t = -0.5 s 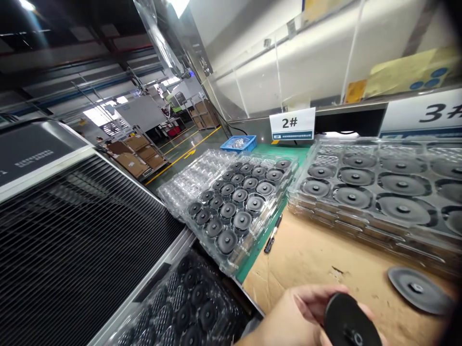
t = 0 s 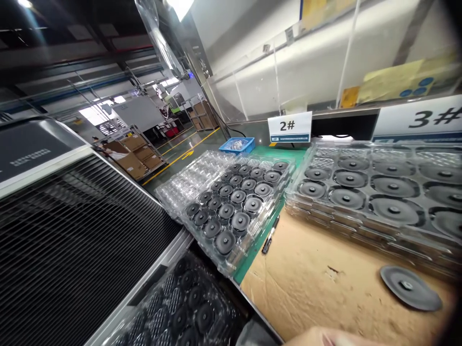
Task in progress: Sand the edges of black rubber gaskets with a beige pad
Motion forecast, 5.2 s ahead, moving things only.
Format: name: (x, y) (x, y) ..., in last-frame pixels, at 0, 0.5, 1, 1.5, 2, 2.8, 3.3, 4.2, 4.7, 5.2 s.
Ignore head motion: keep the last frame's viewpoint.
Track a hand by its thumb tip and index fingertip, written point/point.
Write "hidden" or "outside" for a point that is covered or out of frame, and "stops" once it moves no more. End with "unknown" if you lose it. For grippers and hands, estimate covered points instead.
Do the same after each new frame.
black rubber gasket: (358, 343) outside (359, 342) (361, 334) outside outside outside outside outside outside
beige sanding pad: hidden (373, 312) outside (347, 324) (384, 345) outside outside outside outside (416, 325)

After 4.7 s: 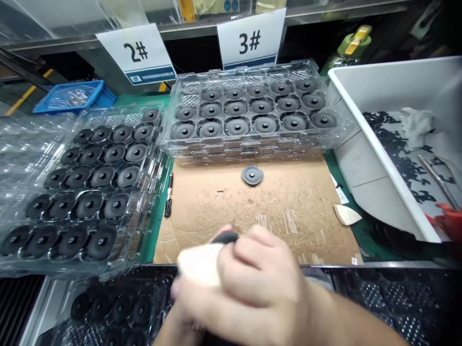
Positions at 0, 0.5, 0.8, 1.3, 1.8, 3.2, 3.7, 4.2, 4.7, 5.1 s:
black rubber gasket: (220, 256) (227, 261) (224, 256) (224, 243) (217, 242) (237, 253) (232, 278) (246, 296) (270, 335) outside
beige sanding pad: (201, 264) (241, 203) (247, 235) (259, 220) (198, 254) (246, 221) stops
right hand: (227, 280)/(198, 267) (250, 214)/(235, 200) (257, 236)/(244, 226) (262, 232)/(251, 211) (224, 275)/(198, 254) (261, 233)/(253, 228) (246, 288)/(240, 277) (264, 309)/(264, 300) outside outside

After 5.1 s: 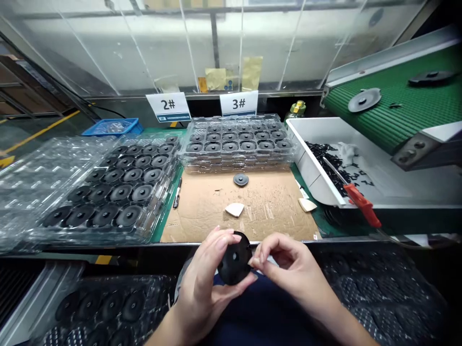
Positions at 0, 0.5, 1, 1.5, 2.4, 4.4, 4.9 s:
black rubber gasket: (235, 258) (219, 288) (221, 263) (221, 226) (226, 208) hidden hidden
black rubber gasket: (365, 100) (365, 100) (365, 100) (365, 100) (365, 100) (365, 100) (409, 69)
left hand: (242, 277)/(222, 243) (230, 302)/(201, 291) (230, 278)/(207, 248) (233, 247)/(212, 202) (235, 228)/(220, 186) unknown
right hand: (253, 261)/(260, 263) (240, 292)/(244, 287) (240, 270)/(239, 263) (240, 236)/(232, 225) (236, 213)/(234, 209) outside (398, 60)/(404, 53)

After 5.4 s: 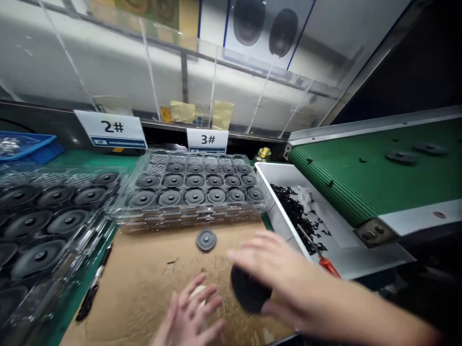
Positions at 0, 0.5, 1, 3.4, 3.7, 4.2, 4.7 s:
beige sanding pad: (199, 293) (199, 293) (199, 293) (163, 304) (196, 317) (150, 344) outside
black rubber gasket: (250, 285) (215, 332) outside outside outside outside outside
right hand: (267, 289)/(237, 242) outside/(213, 287) outside/(159, 330) (179, 306)/(157, 309) (210, 318)/(196, 310) outside/(129, 338) (176, 335)/(151, 343)

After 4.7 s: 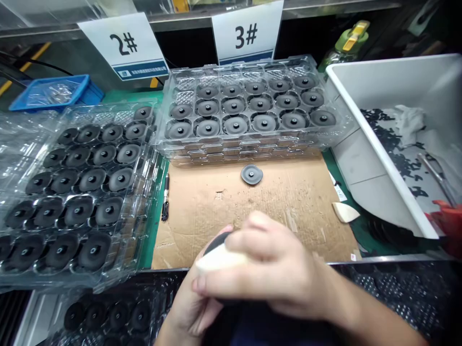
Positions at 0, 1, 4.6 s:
beige sanding pad: (218, 261) (215, 248) (190, 245)
right hand: (243, 258)/(216, 257) (236, 273)/(218, 241) (218, 249)/(194, 250)

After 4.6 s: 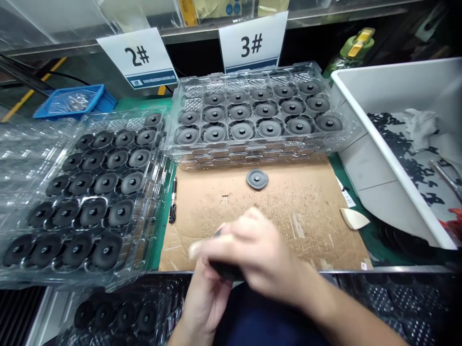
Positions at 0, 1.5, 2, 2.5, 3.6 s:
beige sanding pad: (200, 249) (222, 226) (261, 224) (216, 247) (237, 226)
black rubber gasket: (225, 262) (219, 265) (223, 267) (218, 260) (230, 274)
left hand: (212, 247)/(234, 238) (194, 281)/(218, 238) (195, 282)/(224, 240) (200, 276)/(217, 234) (245, 301)/(195, 237)
right hand: (226, 253)/(203, 253) (243, 231)/(219, 226) (262, 242)/(246, 224) (239, 267)/(208, 258) (247, 277)/(239, 265)

